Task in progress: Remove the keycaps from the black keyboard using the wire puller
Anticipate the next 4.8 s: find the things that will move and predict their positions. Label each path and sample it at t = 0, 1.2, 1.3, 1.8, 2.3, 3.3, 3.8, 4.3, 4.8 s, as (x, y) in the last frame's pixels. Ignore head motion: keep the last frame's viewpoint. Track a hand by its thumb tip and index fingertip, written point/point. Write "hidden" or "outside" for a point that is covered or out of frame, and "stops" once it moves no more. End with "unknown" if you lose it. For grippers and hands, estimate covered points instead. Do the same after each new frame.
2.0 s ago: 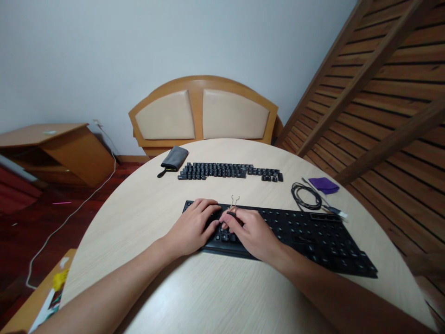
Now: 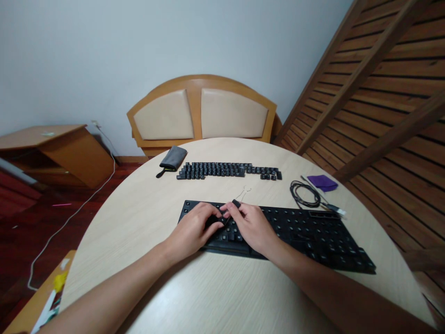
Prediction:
left hand: (222, 224)/(222, 220) (219, 220)/(221, 215) (220, 221)/(221, 216) (220, 221)/(222, 216) (221, 222)/(224, 215) (222, 224)/(228, 220) (223, 221)/(225, 215) (222, 218)/(222, 222) (217, 212)/(227, 214)
right hand: (226, 203)/(221, 212) (228, 200)/(222, 210) (227, 201)/(222, 210) (227, 202)/(223, 213) (226, 202)/(224, 215) (224, 206)/(222, 217) (225, 204)/(222, 215) (222, 210)/(219, 222) (224, 206)/(219, 216)

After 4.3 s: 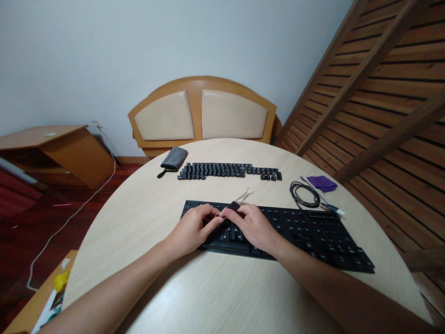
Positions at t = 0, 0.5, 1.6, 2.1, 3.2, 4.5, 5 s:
wire keycap puller: (234, 206) (235, 204) (234, 205) (233, 206) (233, 207) (239, 212) (237, 217)
black keycap: (218, 216) (217, 216) (209, 212) (212, 200) (207, 178) hidden hidden
left hand: (223, 218)/(222, 221) (218, 212)/(228, 214) (208, 216)/(213, 212) (212, 202)/(215, 198) (207, 179)/(208, 175) (221, 217)/(228, 212) (222, 217)/(228, 212)
right hand: (223, 210)/(220, 221) (225, 206)/(220, 215) (224, 208)/(219, 215) (223, 209)/(219, 216) (222, 210)/(218, 218) (231, 215)/(231, 223) (228, 222)/(231, 232)

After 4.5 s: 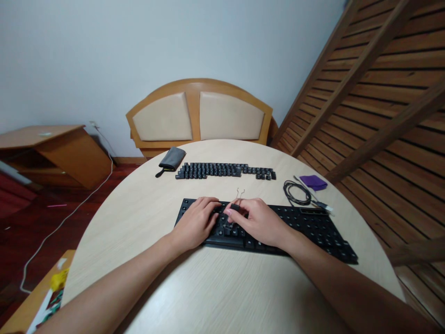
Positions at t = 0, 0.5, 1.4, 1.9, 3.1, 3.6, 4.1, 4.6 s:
wire keycap puller: (234, 208) (232, 213) (231, 215) (238, 201) stops
black keycap: hidden (228, 231) (228, 231) (229, 222) (226, 217) (225, 222) (216, 197) (212, 176)
left hand: (217, 214)/(224, 209) (218, 214)/(224, 209) (218, 215)/(223, 209) (217, 213)/(222, 212) (223, 221)/(228, 216) (225, 223)/(229, 222) (213, 199)/(217, 193) (211, 177)/(213, 175)
right hand: (227, 211)/(226, 219) (223, 218)/(227, 227) (224, 221)/(232, 229) (228, 204)/(228, 214) (228, 200)/(226, 210) stops

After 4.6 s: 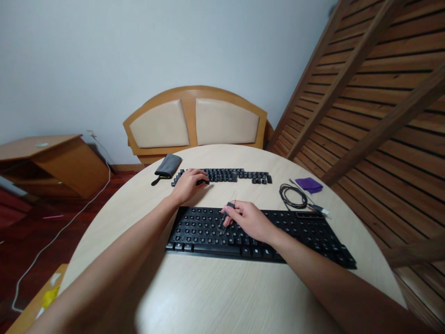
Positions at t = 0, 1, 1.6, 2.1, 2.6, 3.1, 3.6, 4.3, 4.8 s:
wire keycap puller: (230, 206) (230, 206) (230, 206) (233, 205) (225, 215) (220, 224) (221, 224) (225, 214) (222, 216)
black keyboard: (259, 235) (259, 235) (259, 235) (256, 235) (246, 234) stops
left hand: (206, 184)/(209, 182) (204, 185)/(205, 182) (204, 183)/(206, 179) (217, 224)/(220, 211) (208, 223)/(212, 209) (208, 225)/(216, 218) stops
right hand: (223, 207)/(222, 215) (223, 207)/(221, 215) (222, 207)/(221, 215) (225, 207)/(224, 214) (217, 218)/(216, 226) (213, 227)/(214, 235) (213, 228)/(216, 238) (217, 214)/(215, 226) (217, 218)/(218, 233)

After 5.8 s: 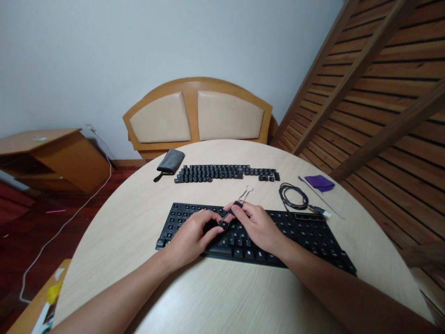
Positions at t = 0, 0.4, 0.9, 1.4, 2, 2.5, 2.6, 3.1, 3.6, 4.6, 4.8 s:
black keycap: (224, 225) (224, 225) (226, 228) (226, 229) (225, 230) (216, 181) stops
left hand: (221, 228)/(223, 223) (221, 228)/(224, 220) (224, 232)/(230, 228) (224, 231)/(230, 227) (220, 224)/(227, 219) (215, 183)/(217, 180) (215, 181)/(218, 179) stops
right hand: (232, 205)/(224, 210) (230, 205)/(226, 218) (230, 206)/(226, 217) (229, 206)/(224, 215) (229, 205)/(227, 217) stops

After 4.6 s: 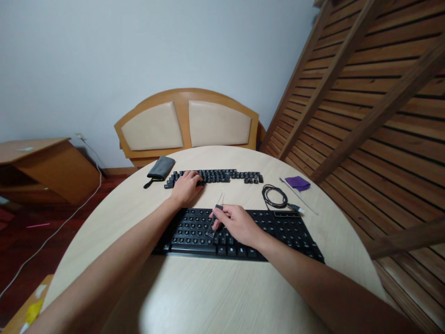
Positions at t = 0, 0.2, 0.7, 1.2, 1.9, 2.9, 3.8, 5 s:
wire keycap puller: (218, 208) (218, 208) (214, 211) (212, 212) (207, 212) (204, 226) (203, 213) (203, 210)
black keyboard: (237, 234) (237, 234) (237, 234) (237, 234) (231, 229) stops
black keycap: hidden hidden hidden hidden (209, 235) (209, 235) (210, 231) (207, 225)
left hand: (201, 187)/(203, 182) (202, 187)/(205, 181) (213, 213)/(219, 214) (214, 220)/(215, 215) (208, 216)/(210, 214) (208, 232)/(204, 235) (206, 216)/(200, 220) (205, 214)/(202, 218)
right hand: (212, 208)/(210, 219) (212, 208)/(209, 219) (209, 212)/(217, 225) (208, 217)/(217, 224) (210, 254)/(208, 224) (213, 245)/(212, 233) (213, 239)/(213, 231) (208, 227)/(207, 227)

